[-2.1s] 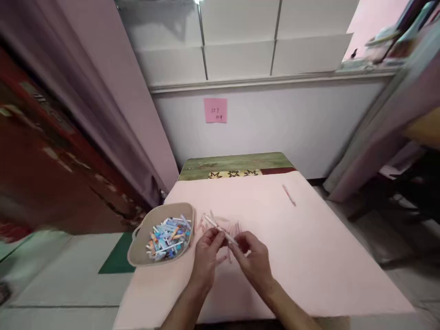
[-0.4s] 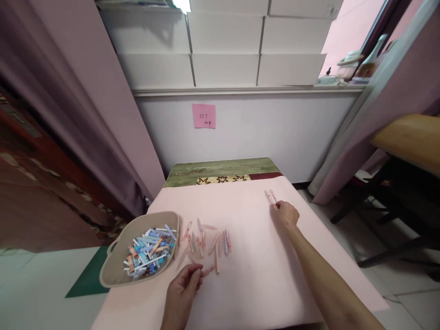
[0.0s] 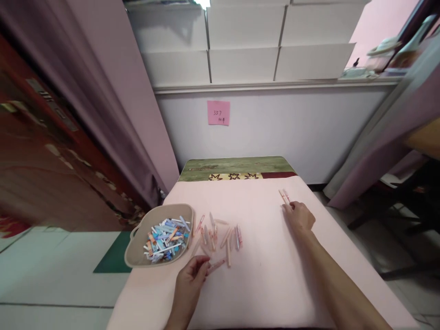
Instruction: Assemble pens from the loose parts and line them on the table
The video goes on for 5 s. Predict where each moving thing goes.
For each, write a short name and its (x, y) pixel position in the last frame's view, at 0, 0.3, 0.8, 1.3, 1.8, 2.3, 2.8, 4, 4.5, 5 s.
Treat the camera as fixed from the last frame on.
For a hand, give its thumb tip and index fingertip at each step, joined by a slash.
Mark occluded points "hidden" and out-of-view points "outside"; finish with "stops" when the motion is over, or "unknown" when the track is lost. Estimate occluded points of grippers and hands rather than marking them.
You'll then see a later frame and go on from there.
white pen barrel with refill: hidden hidden hidden hidden hidden hidden hidden hidden (160, 253) (194, 276)
left hand: (210, 262)/(209, 261) (197, 266)/(197, 266) (195, 267)/(195, 266) (194, 269)/(196, 269) (191, 270)/(194, 261) (199, 273)/(202, 267) (197, 270)/(199, 266) (172, 247)/(171, 249) (160, 260)/(161, 252) (196, 268)/(195, 269)
right hand: (286, 204)/(289, 205) (250, 229)/(250, 231) (226, 231)/(224, 234) (212, 218)/(216, 219) (233, 224)/(235, 233) (250, 237)/(248, 238) (245, 242)/(244, 241) (244, 244)/(242, 244) (238, 248)/(238, 251) (235, 253)/(238, 262)

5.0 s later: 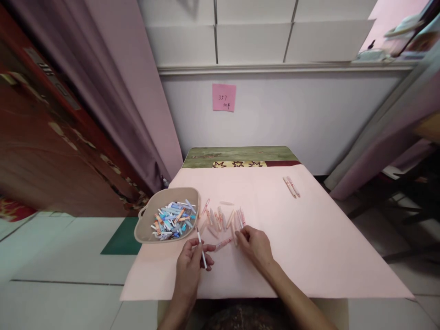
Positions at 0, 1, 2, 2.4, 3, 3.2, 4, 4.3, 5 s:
white pen barrel with refill: (202, 249) (212, 248) (212, 216) (212, 213) (214, 214) (215, 215) (200, 220) (209, 230) (193, 229)
pale pink pen top with clip: (241, 218) hidden (236, 229) (244, 219) (242, 225) (240, 226) (246, 216) stops
left hand: (204, 242)/(203, 244) (215, 242)/(210, 244) (211, 210)/(207, 212) (211, 211)/(207, 212) (213, 213)/(209, 213) (214, 214)/(210, 214) (206, 226)/(207, 218) (210, 230)/(214, 223) (197, 230)/(196, 226)
right hand: (240, 232)/(243, 240) (239, 218)/(239, 220) (237, 225)/(233, 225) (244, 219)/(245, 218) (242, 224)/(245, 222) (241, 225)/(243, 225) (251, 215)/(249, 218) (250, 219)/(249, 221) (250, 220)/(251, 226)

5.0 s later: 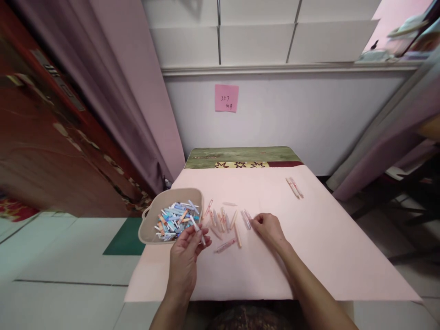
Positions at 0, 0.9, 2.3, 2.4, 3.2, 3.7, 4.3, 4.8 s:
white pen barrel with refill: (198, 230) (206, 233) (217, 231) (220, 233) (236, 246) (237, 246) (229, 241) (235, 242)
pale pink pen top with clip: (249, 218) hidden (247, 215) (251, 214) (245, 207) (246, 206) (252, 212) hidden
left hand: (202, 231)/(200, 227) (208, 232)/(208, 227) (220, 233)/(219, 230) (223, 234)/(223, 231) (240, 246)/(240, 245) (240, 246)/(241, 244) (232, 242)/(232, 238) (237, 241)/(237, 238)
right hand: (254, 221)/(255, 227) (235, 201)/(236, 203) (251, 221)/(254, 226) (252, 218)/(252, 221) (243, 213)/(240, 211) (245, 212)/(241, 210) (252, 215)/(253, 216) (234, 227)/(234, 233)

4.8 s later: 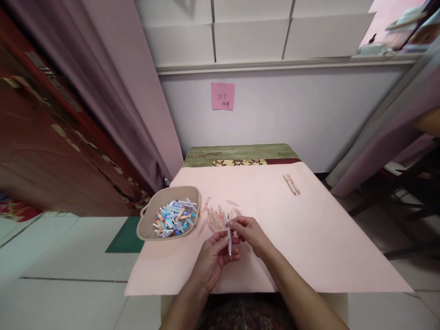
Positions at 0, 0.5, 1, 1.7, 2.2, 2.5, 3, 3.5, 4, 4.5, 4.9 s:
white pen barrel with refill: (230, 238) (225, 228) (224, 232) (235, 243) (216, 230) (213, 224) (231, 236) stops
pale pink pen top with clip: hidden hidden hidden hidden (242, 219) (243, 219) (251, 199) (242, 203) (235, 208) stops
left hand: (231, 237)/(232, 234) (225, 234)/(225, 229) (227, 234)/(227, 230) (238, 243)/(241, 242) (219, 230)/(215, 227) (216, 225)/(212, 220) (233, 233)/(232, 230) (236, 237)/(235, 234) (235, 232)/(235, 227) (235, 232)/(232, 226) (233, 231)/(230, 225)
right hand: (229, 224)/(229, 229) (246, 215)/(241, 217) (245, 227)/(236, 227) (241, 229)/(228, 220) (255, 204)/(252, 204) (245, 229)/(247, 225) (247, 206)/(245, 208) (239, 209)/(239, 214) (234, 217)/(231, 219) (231, 219)/(232, 219) (231, 219)/(228, 216)

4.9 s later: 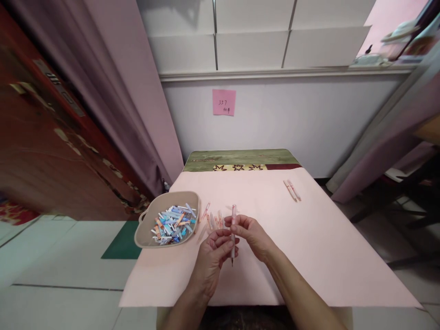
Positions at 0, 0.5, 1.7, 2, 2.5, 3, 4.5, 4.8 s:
white pen barrel with refill: (233, 247) (233, 249) (238, 214) (238, 214) (237, 215) (264, 200) (287, 197) (287, 197)
pale pink pen top with clip: (234, 216) (233, 217) (237, 190) (235, 192) (235, 193) (263, 184) (284, 187) (284, 187)
left hand: (234, 240)/(230, 233) (235, 240)/(232, 231) (240, 208)/(234, 204) (242, 211)/(229, 207) (239, 212)/(228, 209) (236, 218)/(229, 215) (179, 238)/(181, 236) (158, 233)/(160, 231)
right hand: (232, 227)/(228, 223) (235, 224)/(224, 224) (238, 197)/(231, 206) (234, 202)/(235, 208) (237, 205)/(232, 211) (263, 191)/(262, 197) (210, 207)/(205, 205) (223, 207)/(217, 206)

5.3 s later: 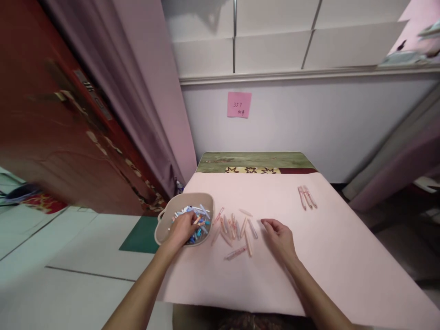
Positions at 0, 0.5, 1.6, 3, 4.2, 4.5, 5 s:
peach pen barrel: (248, 245) (248, 245) (249, 239) (240, 205) (197, 221) stops
pale peach pen barrel: (246, 214) (246, 214) (246, 214) (238, 209) hidden hidden hidden
left hand: (201, 223)/(197, 224) (194, 222)/(191, 225) (231, 253)/(231, 254) (218, 251)/(214, 236) (227, 254)/(228, 238) (227, 251)/(229, 239) (223, 252)/(225, 243)
right hand: (266, 222)/(262, 223) (263, 228)/(259, 226) (253, 242)/(256, 246) (245, 210)/(244, 208) (229, 220)/(229, 217) (236, 218)/(227, 215) (231, 223)/(228, 222)

